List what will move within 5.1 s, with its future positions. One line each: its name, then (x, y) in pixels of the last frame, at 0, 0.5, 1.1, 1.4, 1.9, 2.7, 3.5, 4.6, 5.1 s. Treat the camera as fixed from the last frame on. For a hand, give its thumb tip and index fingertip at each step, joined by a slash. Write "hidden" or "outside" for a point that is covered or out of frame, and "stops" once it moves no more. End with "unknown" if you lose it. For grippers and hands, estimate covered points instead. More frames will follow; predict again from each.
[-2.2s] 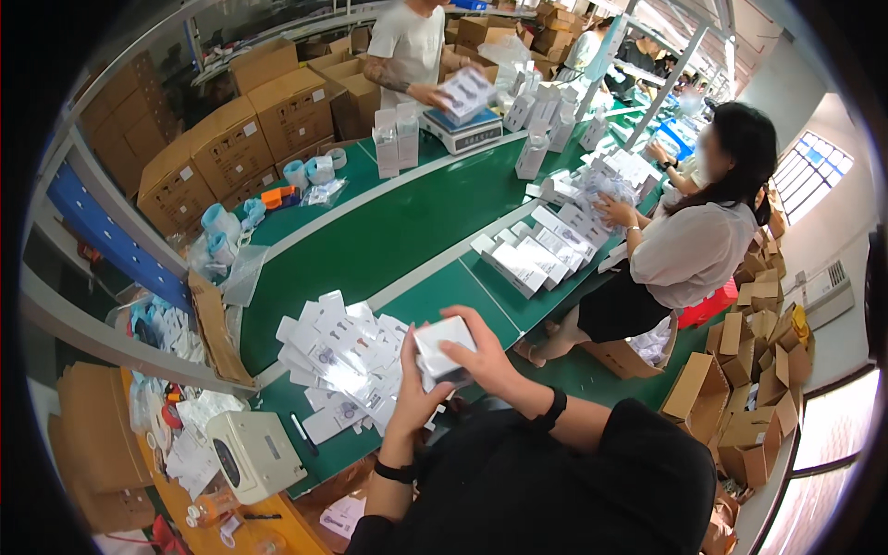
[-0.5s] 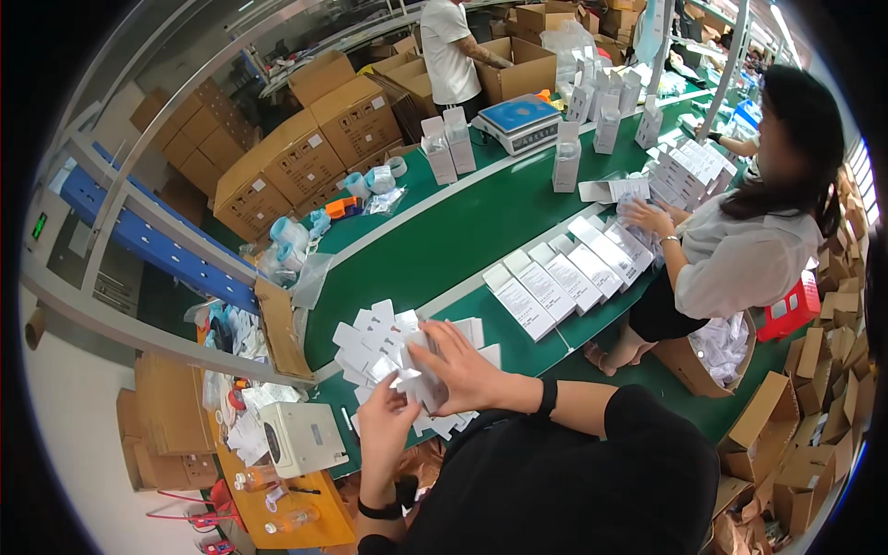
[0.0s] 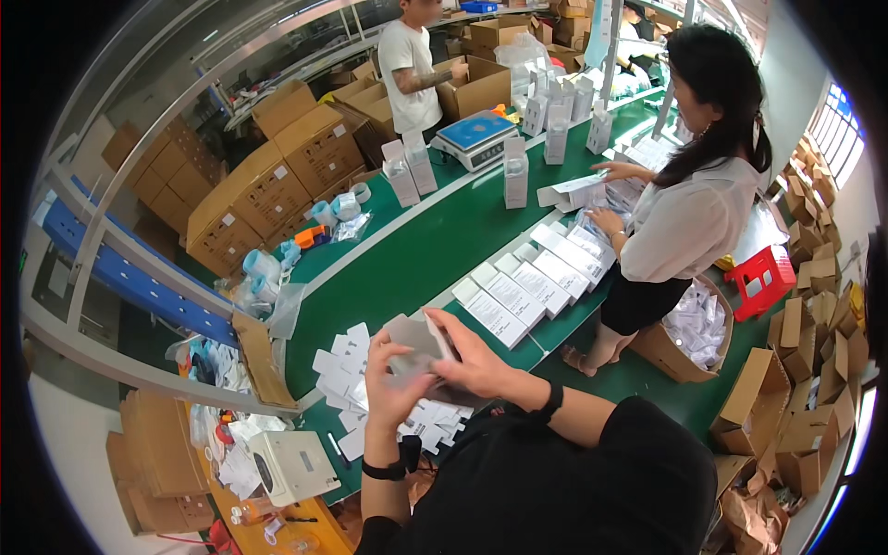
white product box: (423, 358) (449, 360) (450, 366) (439, 385) (466, 337) stops
white product box: hidden hidden hidden hidden hidden (406, 400) (420, 375) (466, 374) (456, 376)
left hand: (426, 378)/(403, 338) (434, 360)/(431, 335) (443, 378)/(438, 361) (453, 410)/(418, 364) (431, 432)/(401, 399) (403, 442)/(397, 408) (422, 393)/(390, 352) (462, 370)/(469, 355) (470, 398)/(454, 364)
right hand: (431, 373)/(427, 329) (454, 344)/(443, 329) (449, 369)/(443, 346) (440, 396)/(442, 351) (495, 365)/(496, 338) (423, 433)/(399, 368) (423, 403)/(422, 340) (488, 366)/(475, 336) (484, 384)/(486, 344)

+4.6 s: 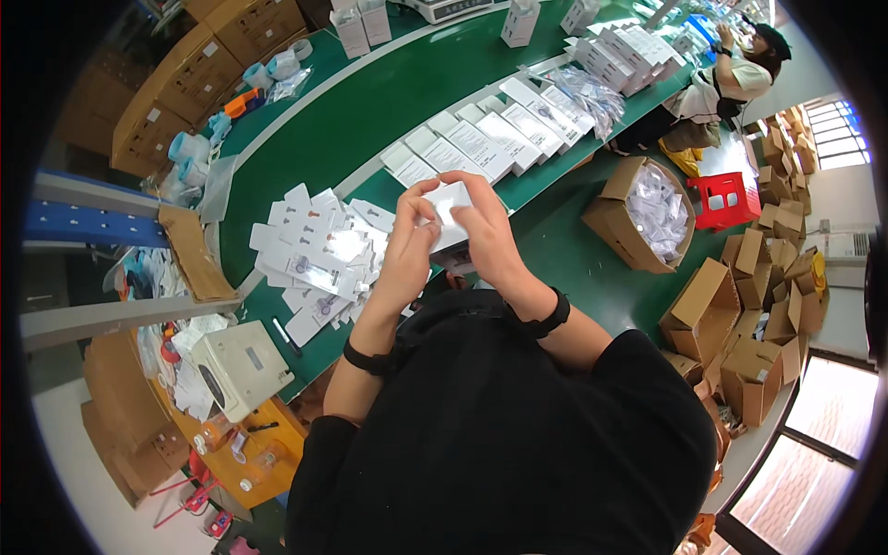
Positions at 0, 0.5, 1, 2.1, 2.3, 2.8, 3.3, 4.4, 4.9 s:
white product box: (448, 215) (442, 228) (543, 102) stops
white product box: hidden hidden hidden (364, 246) (356, 204) (412, 219) (411, 227) (504, 120) (504, 120)
white product box: hidden hidden hidden hidden hidden hidden hidden (384, 274) (332, 240)
left hand: (429, 220)/(437, 201) (434, 257)/(415, 215) (362, 280)/(325, 266) (346, 259)/(310, 232) (355, 238)/(304, 196) (392, 216)/(398, 190) (417, 245)/(397, 206) (362, 306)/(355, 279) (328, 298)/(310, 269)
right hand: (461, 214)/(445, 178) (453, 238)/(456, 190) (539, 142)/(544, 126) (393, 290)/(342, 222) (372, 243)/(356, 178) (426, 207)/(410, 176) (423, 232)/(420, 185) (421, 270)/(414, 258) (370, 272)/(344, 222)

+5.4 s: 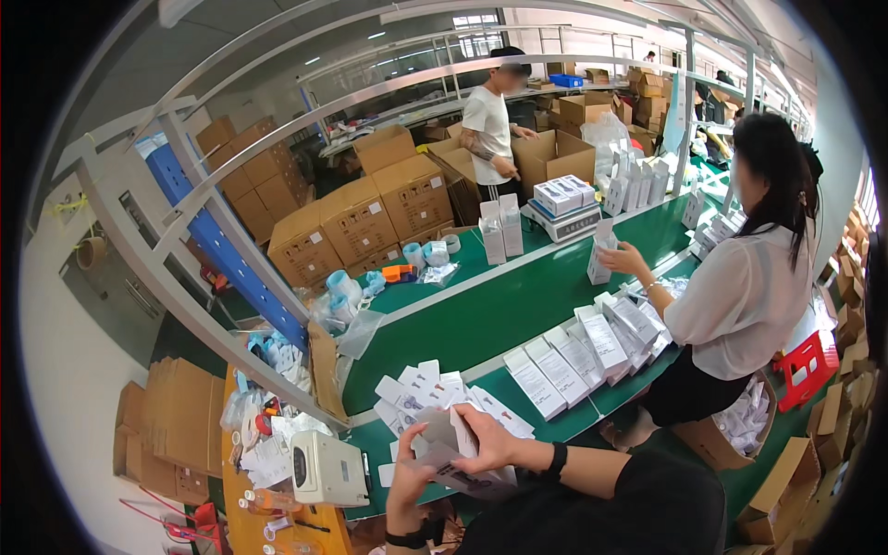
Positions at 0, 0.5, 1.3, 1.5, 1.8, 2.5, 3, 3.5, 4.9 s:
white product box: (451, 447) (487, 427) (498, 439) (575, 362) (596, 349) stops
white product box: hidden hidden hidden hidden hidden (467, 449) (509, 419) (540, 386) (562, 360)
left hand: (438, 447)/(421, 423) (490, 430)/(492, 413) (506, 453)/(489, 415) (474, 452)/(447, 430) (465, 468)/(446, 448) (442, 483)/(437, 457) (471, 438)/(454, 397) (518, 395)/(519, 377) (457, 436)/(440, 416)
right hand: (454, 465)/(444, 414) (503, 427)/(500, 410) (506, 454)/(510, 411) (580, 397)/(586, 373) (556, 420)/(559, 408) (469, 488)/(446, 428) (484, 441)/(488, 403) (535, 387)/(533, 366) (568, 390)/(572, 370)

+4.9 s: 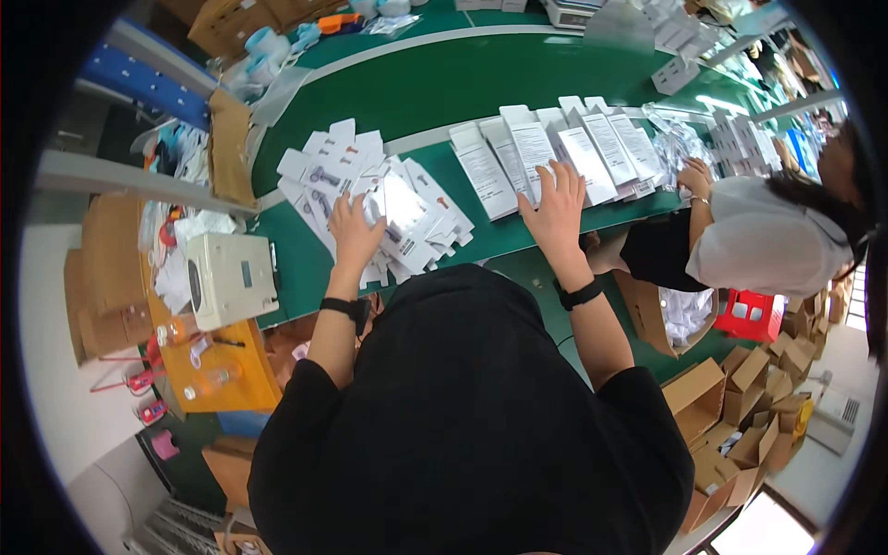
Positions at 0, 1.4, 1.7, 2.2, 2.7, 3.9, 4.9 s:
white product box: (536, 155) (559, 147) stops
white product box: hidden (381, 161) (426, 173) (466, 134) (487, 154) (520, 153) (523, 157)
left hand: (380, 220)/(363, 194) (361, 190)/(358, 161) (355, 158)/(329, 106) (452, 129)/(457, 104) (471, 171)/(474, 143) (355, 247)/(351, 211) (355, 198)/(333, 158)
right hand: (529, 194)/(541, 171) (383, 215)/(392, 123) (414, 199)/(431, 127) (489, 133)/(489, 99) (491, 165)/(490, 129) (525, 190)/(533, 172) (400, 232)/(396, 134)

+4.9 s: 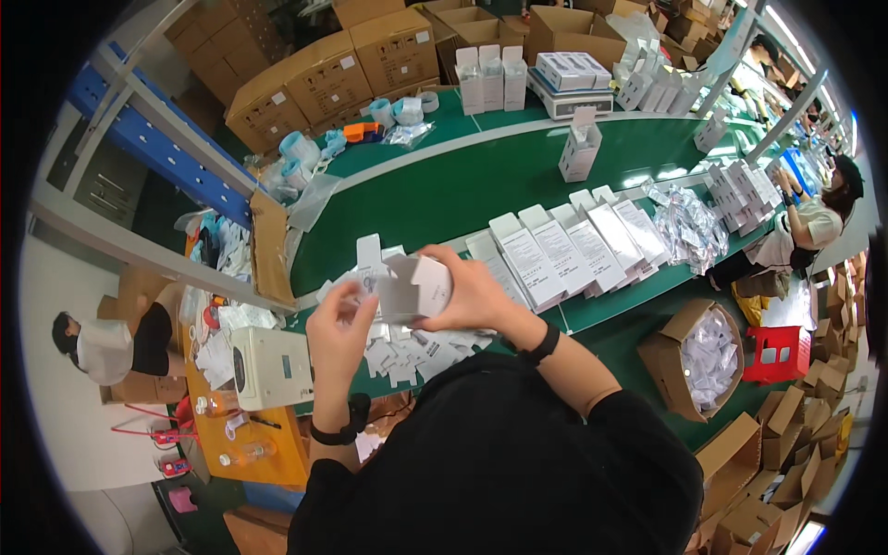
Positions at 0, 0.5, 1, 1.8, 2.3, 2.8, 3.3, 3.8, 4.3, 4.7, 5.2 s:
white product box: (413, 289) (458, 283) (456, 291) (470, 320) (609, 228) stops
white product box: hidden hidden hidden hidden hidden (409, 308) (417, 315) (453, 278) (460, 283) (468, 294) (463, 296)
left hand: (383, 314)/(363, 277) (473, 324)/(447, 266) (445, 270)/(450, 241) (477, 347)/(468, 293) (398, 347)/(389, 319) (377, 317)/(383, 312) (407, 320)/(389, 269) (443, 278)/(440, 251) (446, 271)/(448, 242) (456, 291)/(459, 260) (474, 323)/(447, 266)
right hand: (421, 346)/(414, 258) (470, 279)/(465, 236) (470, 275)/(462, 251) (471, 323)/(482, 275) (607, 264)/(617, 249) (411, 350)/(409, 269) (425, 349)/(431, 268) (458, 274)/(455, 245) (473, 271)/(464, 241) (478, 280)/(464, 246) (476, 288)/(476, 242)

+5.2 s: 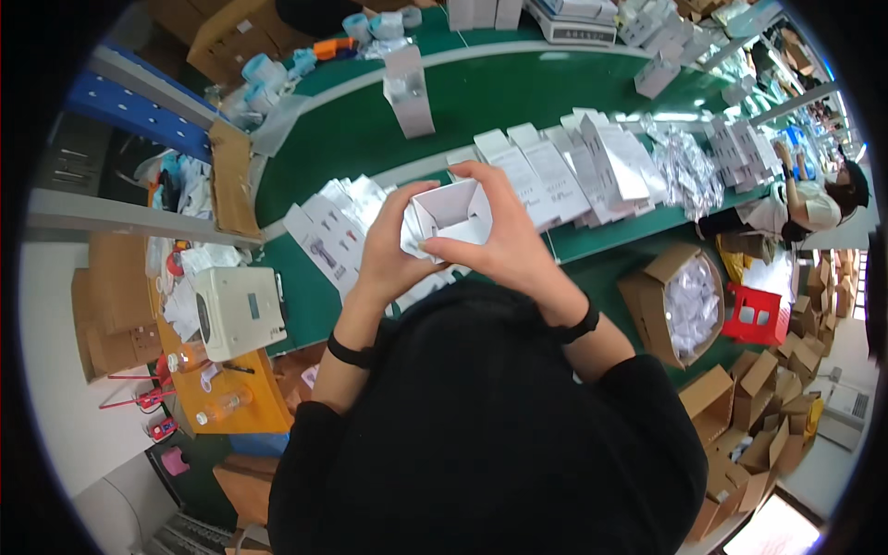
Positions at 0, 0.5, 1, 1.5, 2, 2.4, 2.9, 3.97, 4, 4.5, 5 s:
white product box: (450, 219) (474, 234) (451, 227) (619, 163) (625, 153) stops
white product box: hidden hidden hidden hidden hidden (354, 278) (369, 228) (429, 194) (433, 195) (490, 202) (469, 204)
left hand: (462, 250)/(433, 184) (461, 258)/(455, 199) (448, 264)/(435, 201) (382, 313)/(359, 267) (376, 327)/(367, 279) (376, 326)/(370, 297) (358, 282)/(358, 244) (408, 198)/(384, 138) (410, 190)/(393, 138) (468, 202)/(476, 189) (474, 246)/(453, 170)
right hand: (468, 209)/(470, 157) (496, 232)/(481, 195) (460, 226)/(463, 185) (601, 209)/(620, 187) (450, 246)/(448, 219) (446, 218)/(467, 188) (376, 283)/(362, 191) (446, 208)/(460, 147) (453, 205)/(465, 147) (499, 202)/(498, 166) (465, 220)/(489, 172)

